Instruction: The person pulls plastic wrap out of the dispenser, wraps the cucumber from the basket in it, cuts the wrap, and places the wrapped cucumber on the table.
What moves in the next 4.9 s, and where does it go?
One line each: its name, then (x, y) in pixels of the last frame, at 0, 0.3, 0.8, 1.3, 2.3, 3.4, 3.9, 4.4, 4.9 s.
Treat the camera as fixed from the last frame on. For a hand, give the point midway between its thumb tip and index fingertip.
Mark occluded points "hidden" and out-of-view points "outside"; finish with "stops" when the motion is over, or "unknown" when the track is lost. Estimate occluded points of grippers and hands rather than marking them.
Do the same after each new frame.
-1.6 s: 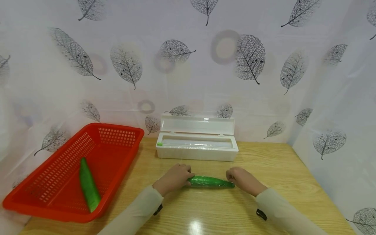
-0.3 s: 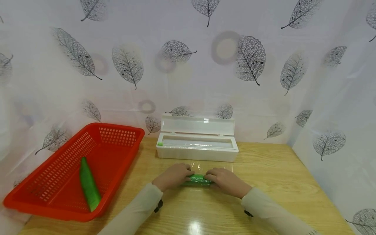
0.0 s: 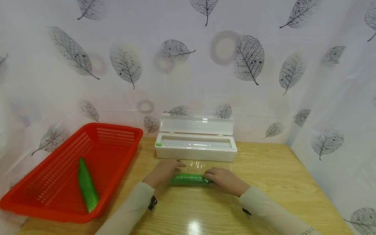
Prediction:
left hand: (184, 170) (176, 169) (185, 179) (185, 177) (186, 168) (191, 177) (191, 174) (188, 172) (187, 172)
right hand: (206, 182) (205, 181) (206, 181) (206, 178) (204, 179) (214, 173) (207, 177) stops

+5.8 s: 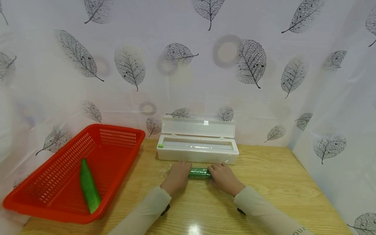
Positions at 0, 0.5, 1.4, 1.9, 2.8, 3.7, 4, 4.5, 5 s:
right hand: (209, 176) (209, 175) (222, 163) (211, 172) (209, 173) (209, 170) stops

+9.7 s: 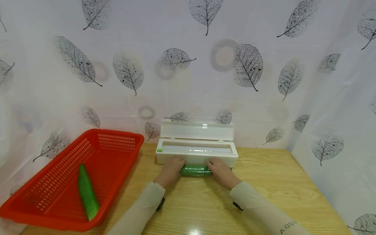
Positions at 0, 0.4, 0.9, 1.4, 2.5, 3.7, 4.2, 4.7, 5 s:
left hand: (182, 171) (181, 170) (175, 169) (173, 170) (178, 172) (178, 170) (176, 169) (170, 168) (170, 169)

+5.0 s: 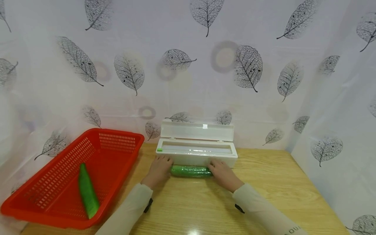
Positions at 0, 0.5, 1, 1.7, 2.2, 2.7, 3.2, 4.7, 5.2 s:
left hand: (170, 169) (165, 164) (163, 150) (164, 151) (162, 152) (164, 152) (163, 153) stops
right hand: (208, 172) (202, 168) (182, 156) (160, 150) (160, 151) (160, 151) (159, 151) (182, 153) (191, 152)

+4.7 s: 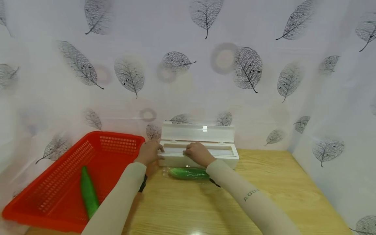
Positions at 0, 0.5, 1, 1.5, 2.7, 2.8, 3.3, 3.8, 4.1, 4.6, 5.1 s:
right hand: (183, 155) (192, 154) (194, 154) (196, 154) (217, 155) (218, 155) (228, 156) (230, 158) (231, 158) (235, 158) (235, 157)

